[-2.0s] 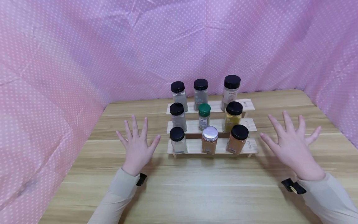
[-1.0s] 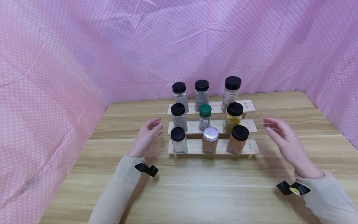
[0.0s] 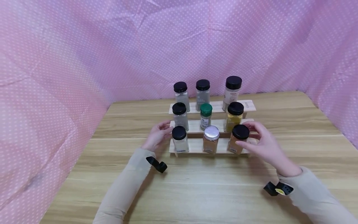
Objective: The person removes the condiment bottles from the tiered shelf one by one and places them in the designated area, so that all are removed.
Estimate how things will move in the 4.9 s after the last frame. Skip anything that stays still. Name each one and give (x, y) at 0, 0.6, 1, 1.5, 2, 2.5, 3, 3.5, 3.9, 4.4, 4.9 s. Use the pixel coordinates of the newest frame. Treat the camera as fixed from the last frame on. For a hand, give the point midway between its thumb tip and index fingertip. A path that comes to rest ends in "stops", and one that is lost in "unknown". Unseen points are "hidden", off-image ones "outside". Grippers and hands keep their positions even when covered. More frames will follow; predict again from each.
orange-brown spice jar with black lid: (238, 139) (238, 139) (238, 140) (243, 139) (267, 131) (277, 129) (269, 126) (264, 123) stops
right hand: (240, 134) (239, 134) (240, 134) (248, 132) (271, 124) (281, 123) (273, 119) (269, 117) (267, 116) (267, 115) (273, 108)

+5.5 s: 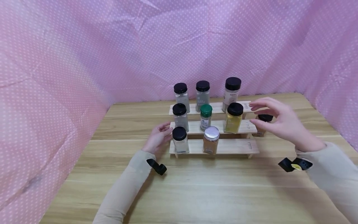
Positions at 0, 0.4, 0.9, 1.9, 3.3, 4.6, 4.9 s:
brown spice jar with silver lid: (211, 141) (211, 141) (211, 141) (211, 141) (212, 141) (260, 137) (269, 136)
right hand: (252, 114) (231, 125) (211, 133) (208, 138) (209, 138) (264, 132) (274, 132)

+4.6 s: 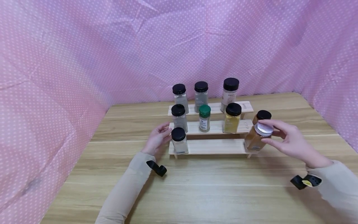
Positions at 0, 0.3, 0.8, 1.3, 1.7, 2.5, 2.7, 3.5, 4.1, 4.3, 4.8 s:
brown spice jar with silver lid: (258, 137) (267, 135) (282, 130) (284, 127) (281, 124) (279, 123) stops
right hand: (263, 132) (272, 131) (284, 126) (288, 122) (285, 119) (282, 117) (281, 118) (293, 107) (267, 118) (256, 123) (225, 138)

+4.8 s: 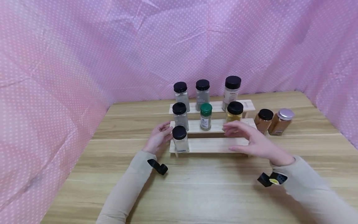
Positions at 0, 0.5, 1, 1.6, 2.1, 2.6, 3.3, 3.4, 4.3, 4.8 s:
white powder jar with black lid: (181, 139) (181, 139) (181, 139) (181, 139) (181, 140) (181, 139) (183, 142) (185, 142) (209, 155) (240, 154)
right hand: (227, 136) (203, 142) (188, 139) (177, 138) (176, 139) (176, 139) (180, 141) (181, 142) (207, 156) (242, 154)

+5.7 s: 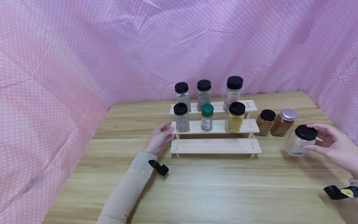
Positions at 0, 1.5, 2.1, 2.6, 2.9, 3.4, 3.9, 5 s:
white powder jar with black lid: (300, 141) (306, 124) stops
right hand: (306, 139) (316, 119) (324, 111) (306, 109) (282, 110) (245, 112) (233, 113) (230, 113)

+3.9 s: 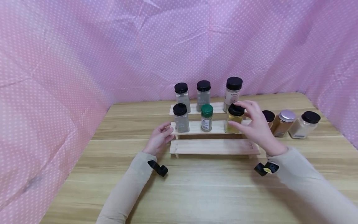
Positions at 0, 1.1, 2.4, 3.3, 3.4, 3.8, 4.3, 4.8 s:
yellow spice jar with black lid: (234, 118) (233, 118) (261, 130) (274, 139) (273, 139) (271, 142) stops
right hand: (232, 113) (230, 113) (260, 127) (273, 137) (274, 138) (271, 139) stops

